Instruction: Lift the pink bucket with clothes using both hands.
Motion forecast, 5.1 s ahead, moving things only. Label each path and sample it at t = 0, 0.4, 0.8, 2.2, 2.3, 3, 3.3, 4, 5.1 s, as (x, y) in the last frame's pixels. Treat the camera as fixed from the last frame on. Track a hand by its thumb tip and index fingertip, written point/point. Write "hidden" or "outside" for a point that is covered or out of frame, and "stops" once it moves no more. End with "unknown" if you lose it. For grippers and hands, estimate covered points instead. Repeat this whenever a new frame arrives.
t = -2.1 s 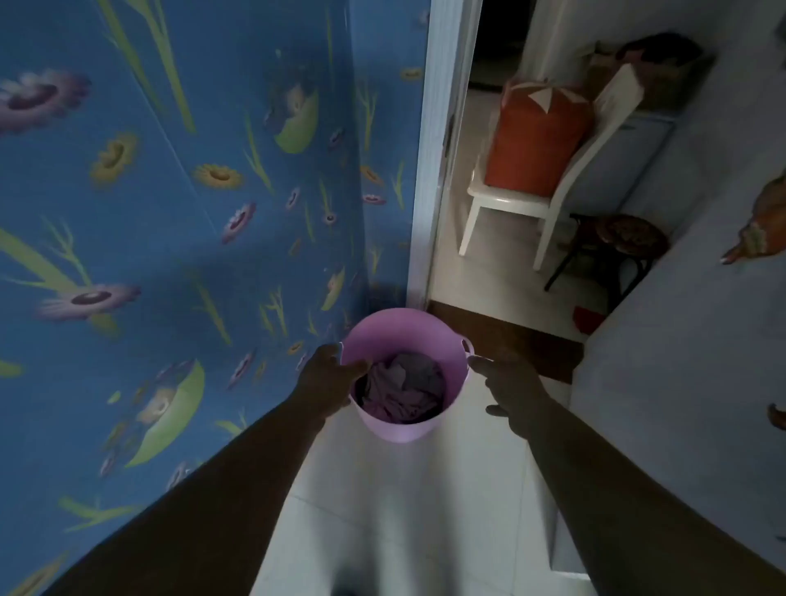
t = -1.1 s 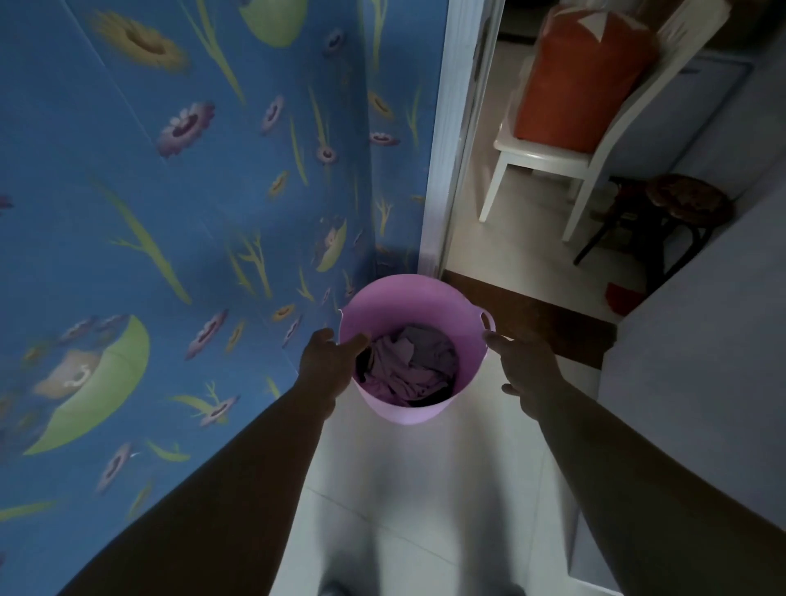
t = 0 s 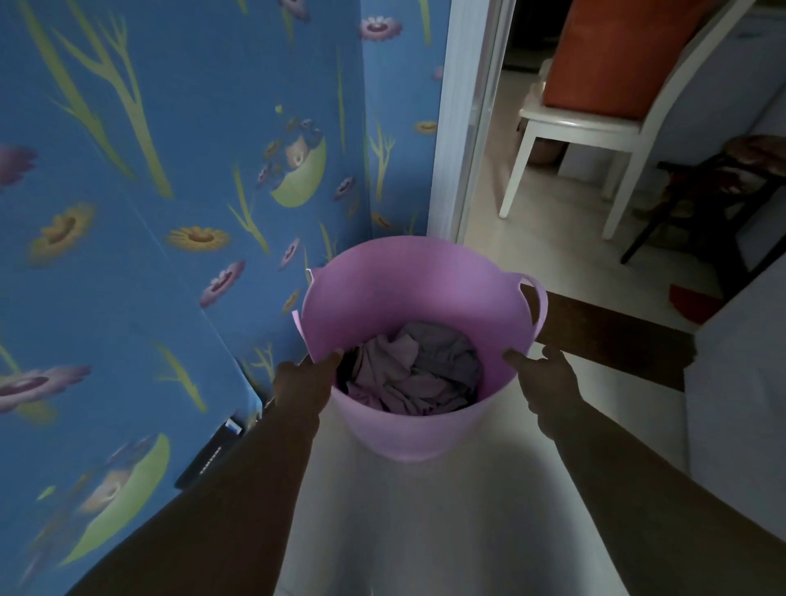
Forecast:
left hand: (343, 345)/(312, 366) (344, 340)/(329, 369) (346, 341)/(331, 370) (335, 360)/(336, 365) (334, 362)/(336, 365) (336, 354)/(339, 362) (335, 365)/(335, 365) (329, 374)/(333, 368) (325, 392)/(332, 379)
right hand: (505, 344)/(544, 344) (500, 344)/(535, 349) (498, 343)/(526, 348) (500, 371)/(495, 356) (499, 376)/(494, 355) (495, 381)/(491, 358) (497, 382)/(491, 358) (501, 385)/(497, 360) (504, 402)/(502, 370)

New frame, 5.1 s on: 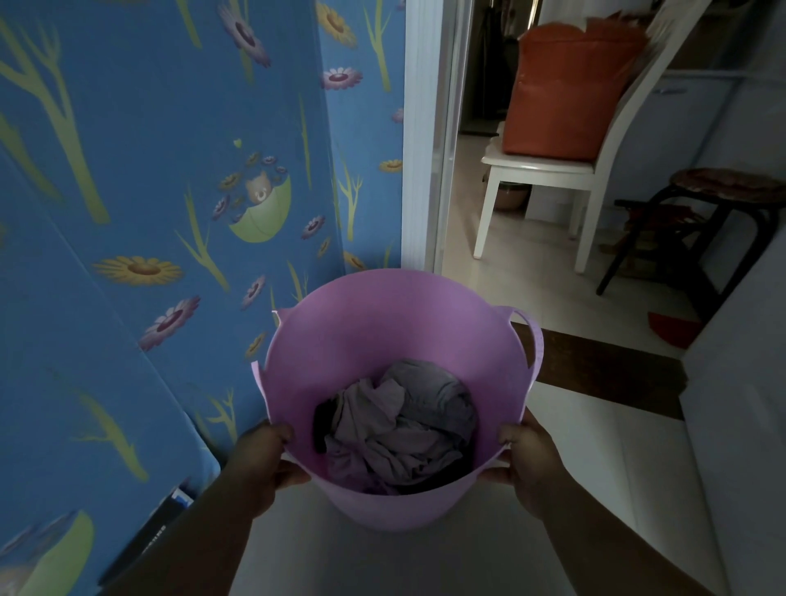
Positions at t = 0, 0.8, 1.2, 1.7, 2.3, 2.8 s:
pink plastic bucket with clothes: (397, 394) (399, 391) (400, 373) (404, 359) (401, 336) (395, 302)
left hand: (290, 443)/(299, 428) (291, 426)/(305, 415) (291, 398)/(302, 391) (287, 362)/(289, 352) (274, 327)/(266, 313) (255, 297)/(255, 298)
right hand: (494, 439)/(489, 403) (503, 421)/(491, 392) (509, 403)/(494, 377) (515, 367)/(495, 354) (516, 333)/(499, 326) (523, 295)/(506, 288)

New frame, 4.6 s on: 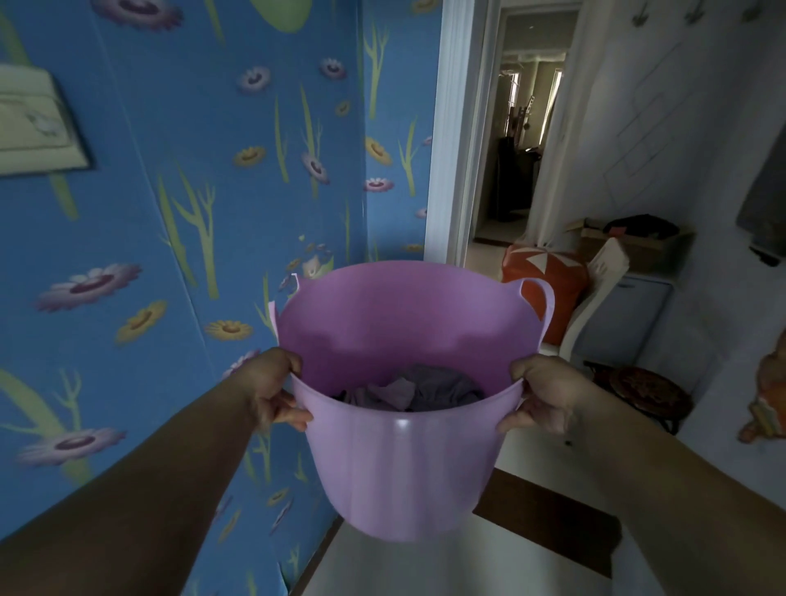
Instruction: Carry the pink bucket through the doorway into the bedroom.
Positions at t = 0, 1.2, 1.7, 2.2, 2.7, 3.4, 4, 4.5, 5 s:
pink plastic bucket with clothes: (405, 396) (371, 387) (403, 434) (417, 469) (403, 509) (402, 554) outside outside hidden
left hand: (296, 379)/(293, 377) (245, 340)/(257, 343) (246, 368)/(251, 360) (247, 378)/(266, 370) (239, 384)/(263, 369) (239, 396)/(273, 384) (315, 441)/(357, 415) outside/(392, 546) unknown
right hand: (511, 385)/(497, 377) (503, 366)/(500, 354) (576, 410)/(566, 382) (638, 467)/(611, 427) (647, 539)/(658, 492) outside/(713, 574) outside unknown

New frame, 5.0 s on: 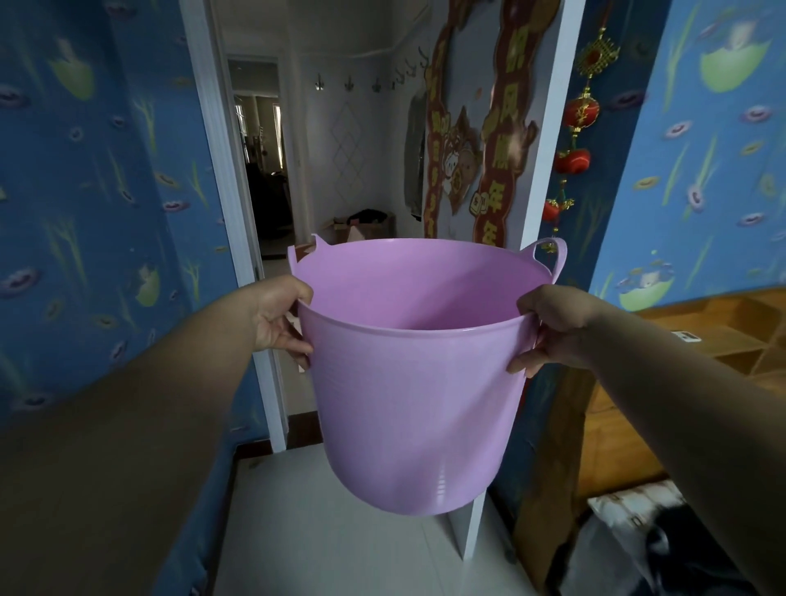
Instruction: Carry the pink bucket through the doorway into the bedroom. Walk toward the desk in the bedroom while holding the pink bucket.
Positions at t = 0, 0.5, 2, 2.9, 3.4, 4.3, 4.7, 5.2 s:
pink plastic bucket with clothes: (420, 366) (498, 389) outside outside hidden hidden hidden hidden
left hand: (303, 321)/(313, 319) (384, 327)/(391, 318) outside outside outside unknown
right hand: (518, 320)/(527, 312) (624, 342)/(628, 334) outside unknown

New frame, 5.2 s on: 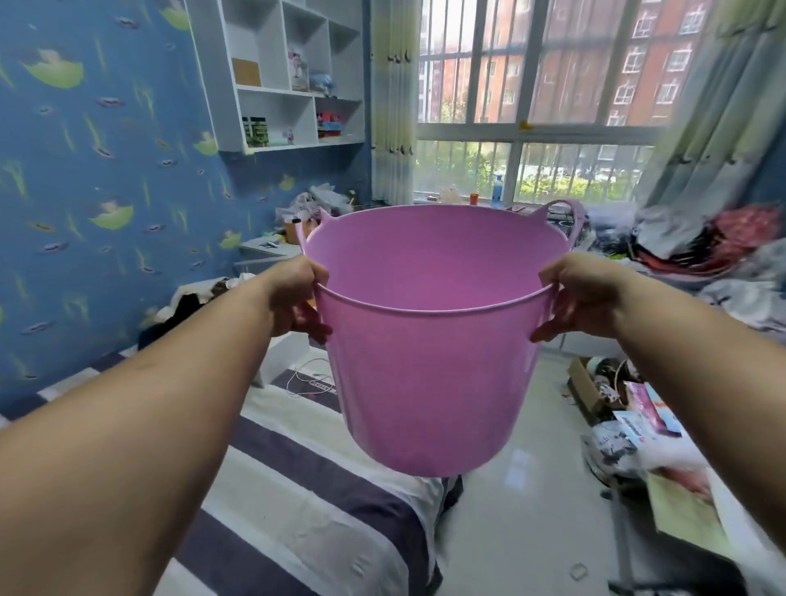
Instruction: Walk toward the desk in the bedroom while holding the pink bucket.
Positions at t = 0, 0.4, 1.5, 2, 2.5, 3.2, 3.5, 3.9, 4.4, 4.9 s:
pink plastic bucket with clothes: (434, 333) (484, 312) (546, 258) (527, 232) (536, 225) (560, 209) (550, 206) (528, 194) (506, 189) (502, 191)
left hand: (320, 299)/(326, 303) (392, 275)/(391, 280) (484, 226)/(483, 236) (476, 206)/(471, 214) (492, 199)/(487, 208) (519, 188)/(514, 194) (510, 186)/(504, 191) (491, 178)/(487, 184) (473, 175)/(472, 179) (473, 181)/(475, 183)
right hand: (540, 292)/(537, 289) (579, 286)/(573, 281) (618, 237)/(606, 234) (587, 218)/(582, 217) (593, 210)/(588, 210) (608, 195)/(601, 195) (594, 191)/(588, 190) (567, 180)/(562, 177) (539, 177)/(535, 175) (529, 178)/(521, 178)

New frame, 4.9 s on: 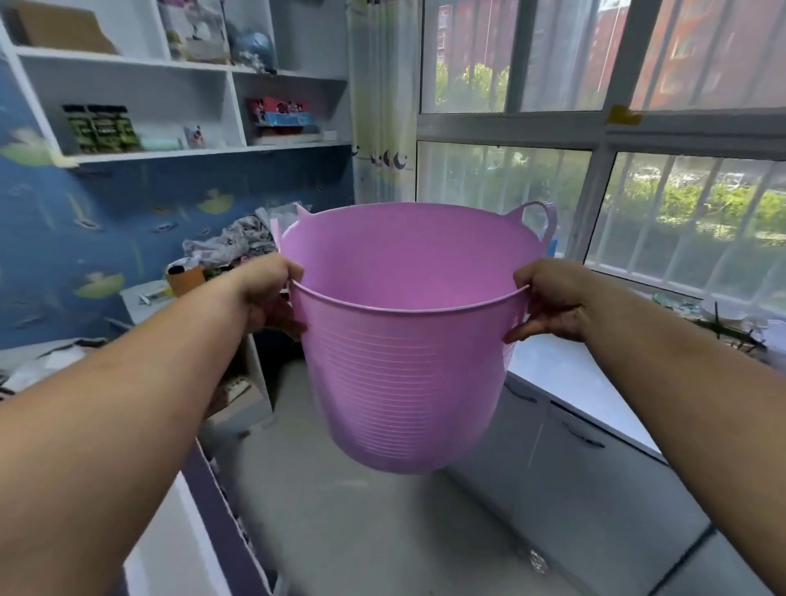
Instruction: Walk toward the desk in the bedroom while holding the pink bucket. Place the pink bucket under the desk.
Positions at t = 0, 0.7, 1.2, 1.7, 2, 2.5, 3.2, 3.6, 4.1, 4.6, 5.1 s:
pink plastic bucket with clothes: (409, 331) (414, 307) (389, 284) (358, 266) (346, 259) (335, 249) (346, 254) (339, 255) (316, 249) (299, 250) (288, 269)
left hand: (302, 293)/(318, 295) (313, 280)/(301, 272) (301, 264)/(294, 262) (278, 252)/(278, 250) (268, 250)/(269, 249) (261, 243)/(261, 242) (279, 248)/(274, 250) (272, 248)/(267, 250) (246, 241)/(246, 242) (228, 246)/(231, 244) (220, 273)/(224, 272)
right hand: (518, 298)/(502, 283) (502, 273)/(485, 260) (463, 248)/(451, 241) (423, 236)/(412, 234) (402, 231)/(391, 227) (385, 223)/(373, 218) (394, 227)/(384, 223) (387, 228)/(378, 226) (367, 224)/(359, 221) (351, 229)/(345, 225) (341, 253)/(335, 249)

